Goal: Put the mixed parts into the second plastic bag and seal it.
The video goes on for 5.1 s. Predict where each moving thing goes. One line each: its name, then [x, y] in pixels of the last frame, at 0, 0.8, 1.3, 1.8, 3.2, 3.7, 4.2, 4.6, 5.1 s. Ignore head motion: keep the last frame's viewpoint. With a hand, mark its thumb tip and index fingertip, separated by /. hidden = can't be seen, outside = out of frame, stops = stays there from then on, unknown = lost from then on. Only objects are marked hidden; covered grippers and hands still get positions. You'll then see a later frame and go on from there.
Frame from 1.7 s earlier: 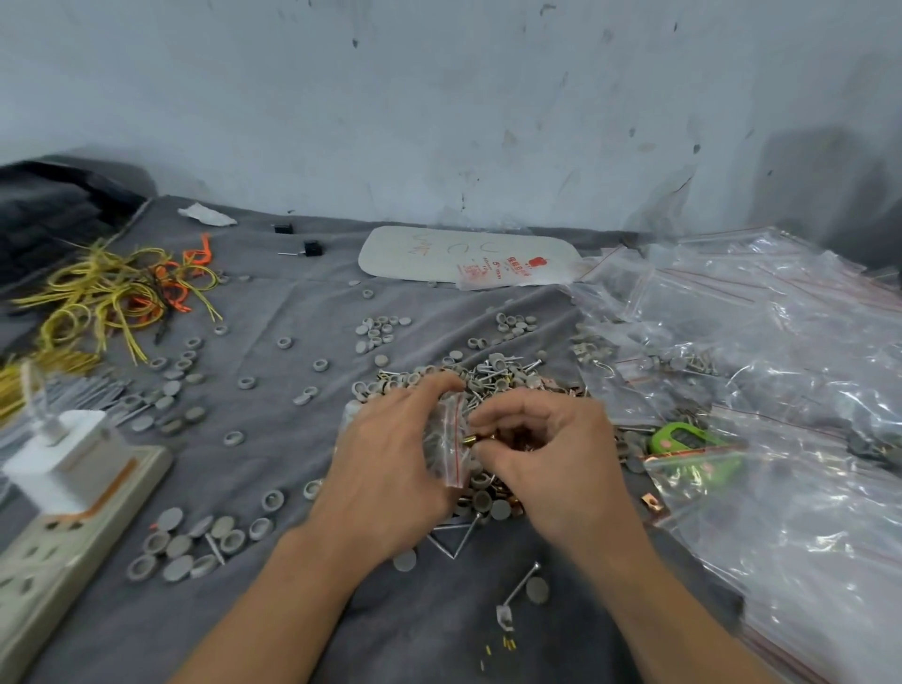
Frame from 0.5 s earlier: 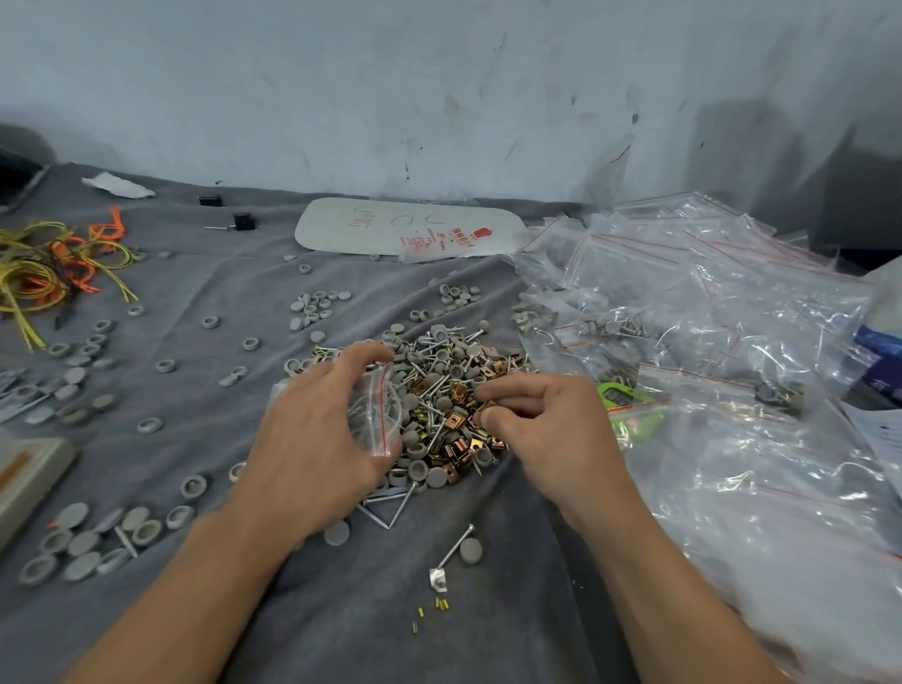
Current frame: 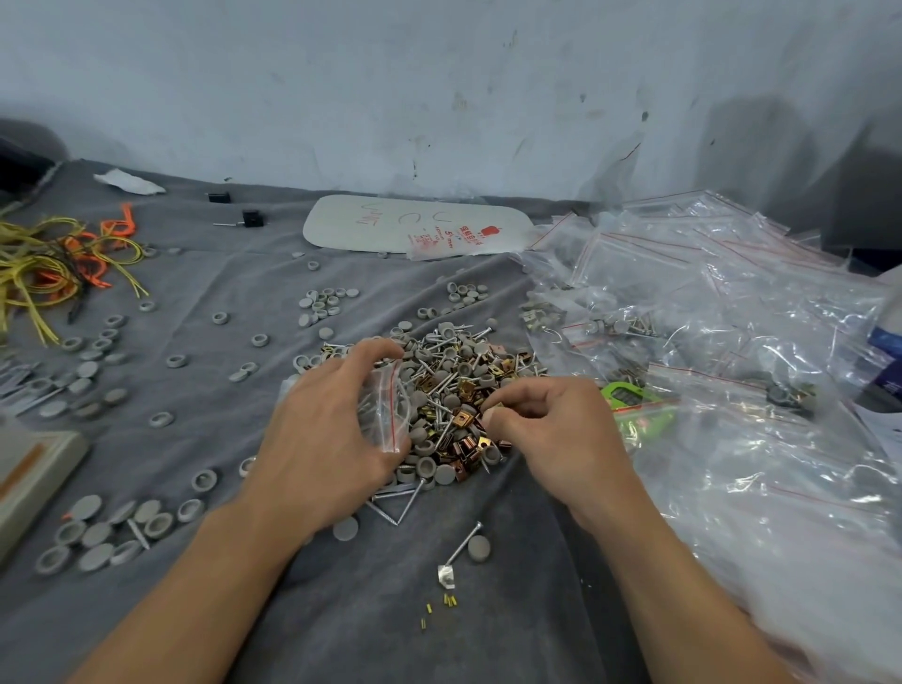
small clear zip bag with parts: [383, 409] [384, 407] [383, 407] [384, 408] [360, 391] [377, 399] [380, 404] stops
left hand: [411, 438]/[401, 352] [409, 439]/[399, 354] [410, 441]/[400, 353] [418, 442]/[404, 354] [394, 416]/[385, 345] [412, 439]/[403, 352] stops
right hand: [479, 413]/[473, 401] [460, 457]/[450, 441] [441, 444]/[443, 438] [443, 395]/[432, 403] [463, 413]/[459, 423] [518, 439]/[504, 417] [576, 398]/[552, 390] [584, 444]/[591, 444] [557, 412]/[553, 426]

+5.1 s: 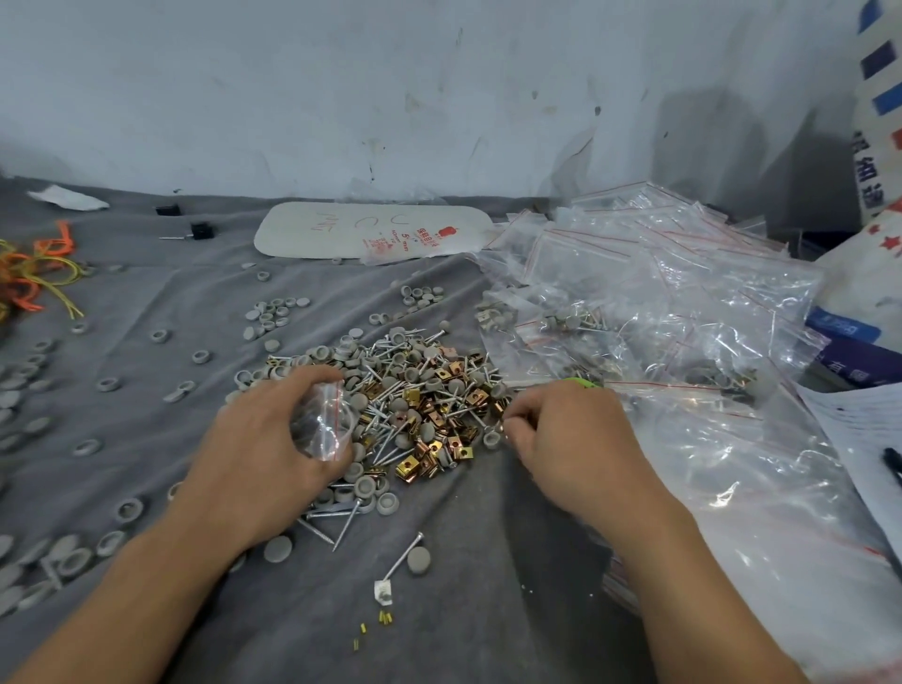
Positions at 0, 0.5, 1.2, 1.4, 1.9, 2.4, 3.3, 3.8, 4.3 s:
small clear zip bag with parts: [323, 422] [323, 425] [347, 428] [344, 429] [346, 428] [339, 419] [315, 425] [311, 425] [313, 434]
copper-colored metal clip: hidden hidden [547, 433] [548, 432] [461, 411] [361, 387] [360, 399] [356, 400] [358, 409]
left hand: [359, 451]/[345, 376] [343, 457]/[355, 370] [373, 459]/[360, 350] [373, 462]/[367, 354] [371, 465]/[365, 356] [361, 437]/[347, 350] [363, 412]/[371, 384] [357, 411]/[362, 396] [351, 421]/[366, 412]
right hand: [502, 414]/[499, 427] [331, 419]/[328, 443] [563, 441]/[549, 438] [555, 441]/[542, 429] [479, 401]/[475, 424] [360, 384]/[357, 410] [363, 383]/[354, 410] [361, 399]/[348, 403] [359, 410]/[355, 438]

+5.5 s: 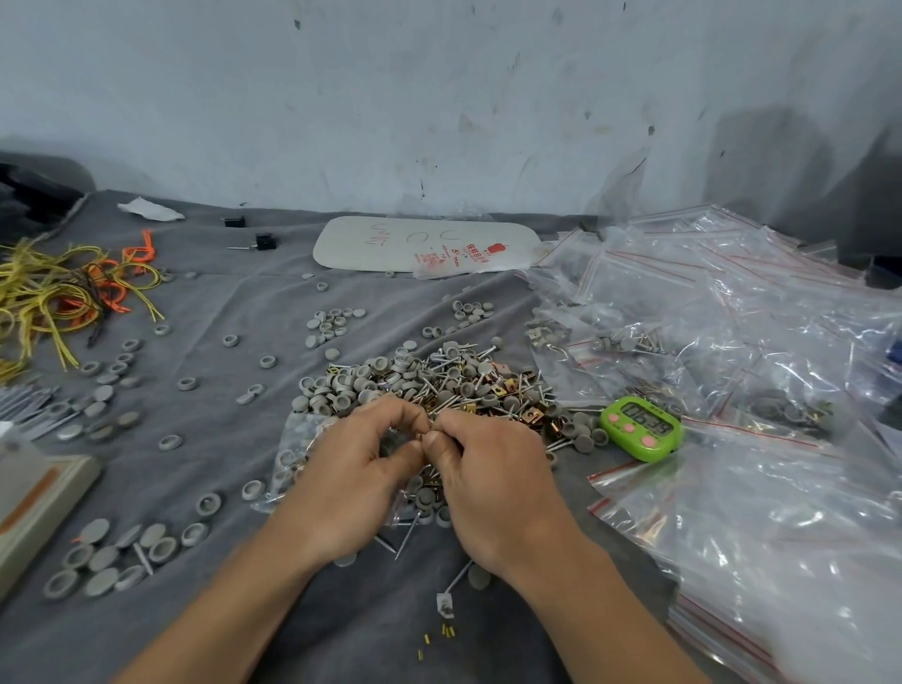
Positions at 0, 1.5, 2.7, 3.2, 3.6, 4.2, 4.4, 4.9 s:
small clear zip bag with parts: [299, 448] [378, 423] [405, 443] [383, 402] [364, 389] [362, 390] [363, 391] [401, 425]
left hand: [415, 443]/[430, 445] [414, 463]/[413, 367] [418, 468]/[434, 396] [422, 439]/[394, 369] [394, 415]/[371, 370] [394, 414]/[372, 370] [397, 414]/[375, 374] [429, 468]/[406, 368]
right hand: [425, 427]/[441, 467] [461, 406]/[446, 396] [398, 430]/[378, 437] [498, 440]/[470, 441] [438, 442]/[417, 439] [427, 432]/[423, 436] [486, 409]/[475, 413] [493, 466]/[494, 455]

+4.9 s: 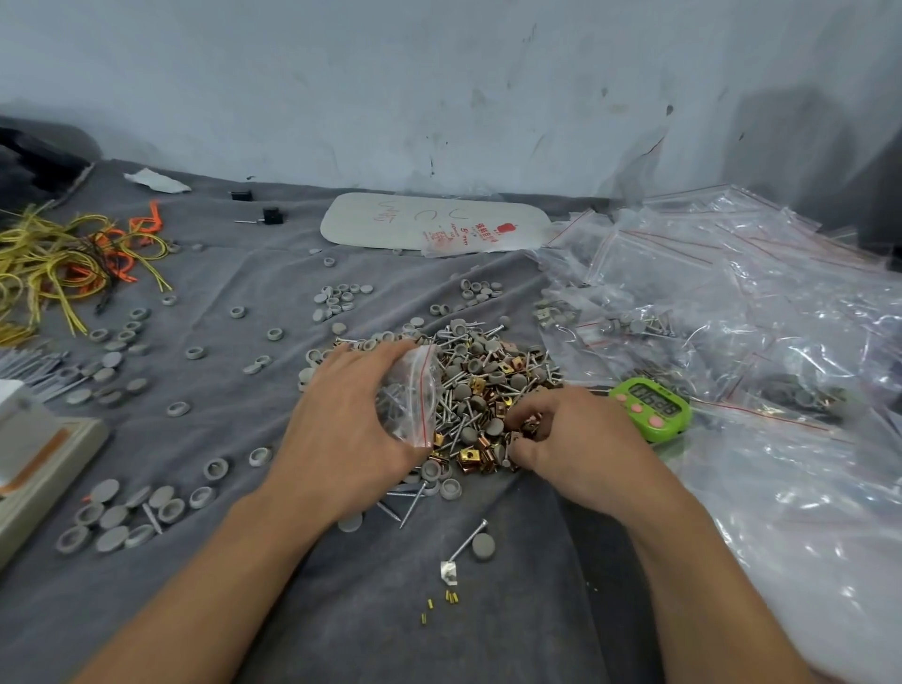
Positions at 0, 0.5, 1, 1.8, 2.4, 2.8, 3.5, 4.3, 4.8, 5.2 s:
small clear zip bag with parts: [407, 398] [404, 395] [404, 393] [406, 394] [407, 396] [407, 395] [381, 369] [437, 352] [429, 362] [434, 362]
left hand: [435, 440]/[413, 342] [433, 435]/[413, 341] [432, 436]/[412, 341] [434, 437]/[412, 342] [434, 436]/[415, 344] [435, 436]/[416, 344] [404, 427]/[409, 315] [392, 403]/[409, 373] [384, 413]/[387, 400] [380, 411]/[389, 394]
right hand: [499, 441]/[500, 431] [538, 411]/[532, 420] [504, 456]/[510, 457] [531, 430]/[509, 422] [510, 443]/[495, 431] [505, 403]/[502, 383] [381, 383]/[365, 362] [445, 343]/[429, 296] [463, 361]/[443, 313] [465, 361]/[445, 313]

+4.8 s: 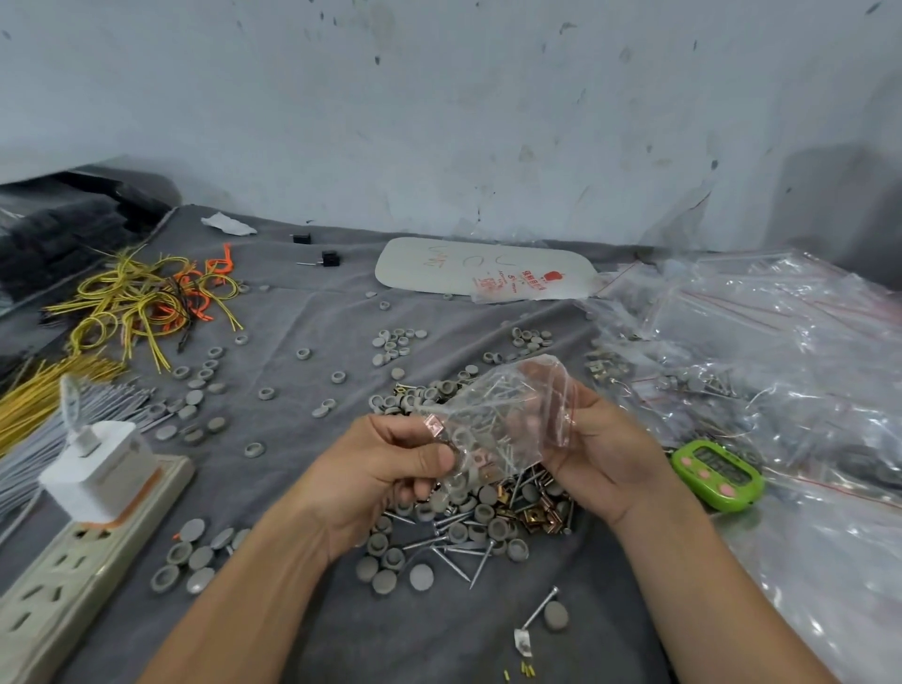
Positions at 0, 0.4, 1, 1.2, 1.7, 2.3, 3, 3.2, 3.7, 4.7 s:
small clear zip bag with parts: [500, 420] [504, 419] [493, 406] [486, 405] [475, 403] [469, 411] [491, 404] [487, 405] [462, 404] [405, 418]
left hand: [462, 471]/[461, 456] [453, 467]/[463, 451] [447, 445]/[454, 429] [441, 442]/[452, 419] [417, 450]/[442, 416] [403, 424]/[425, 411] [467, 458]/[464, 445] [469, 466]/[473, 421] [406, 401]/[415, 416] [403, 452]/[399, 363]
right hand: [529, 418]/[512, 371] [531, 418]/[512, 370] [528, 422]/[515, 353] [524, 426]/[513, 353] [515, 417]/[502, 350] [507, 421]/[491, 364] [515, 417]/[502, 361] [513, 412]/[505, 366] [507, 399]/[496, 368] [481, 450]/[472, 445]

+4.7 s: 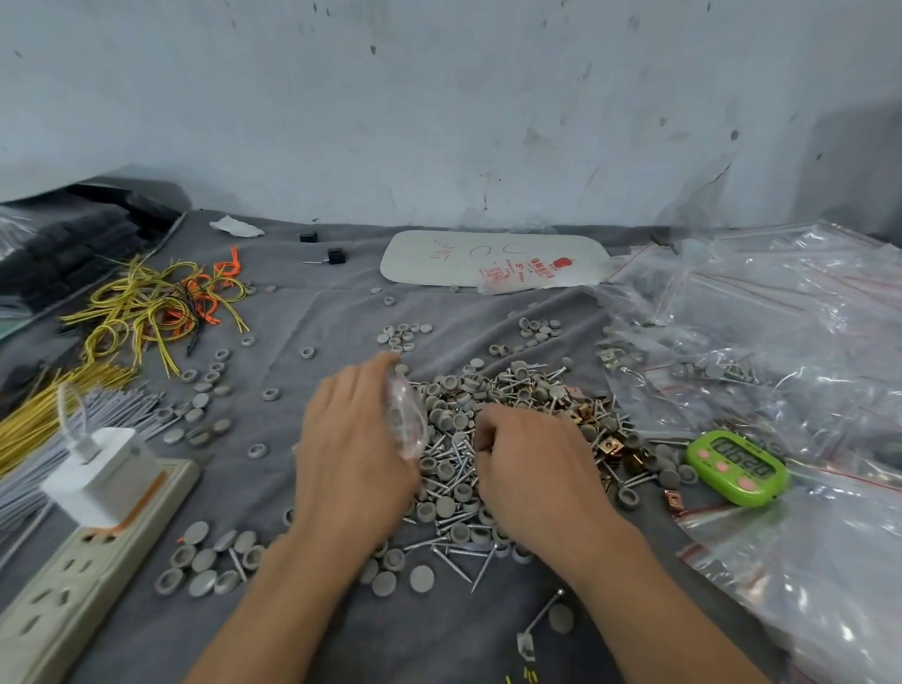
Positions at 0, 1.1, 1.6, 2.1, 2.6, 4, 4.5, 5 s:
small clear zip bag with parts: [404, 416] [444, 445] [436, 436] [426, 418] [433, 426] [418, 413] [434, 424] [431, 422]
left hand: [404, 451]/[396, 360] [466, 482]/[442, 365] [465, 467]/[454, 388] [457, 435]/[423, 369] [451, 442]/[431, 379] [452, 433]/[434, 383] [458, 442]/[435, 380] [461, 441]/[439, 382]
right hand: [483, 446]/[473, 441] [492, 422]/[481, 424] [422, 452]/[419, 469] [455, 452]/[464, 441] [483, 419]/[474, 426] [435, 456]/[454, 450] [469, 397]/[466, 383] [481, 411]/[467, 404]

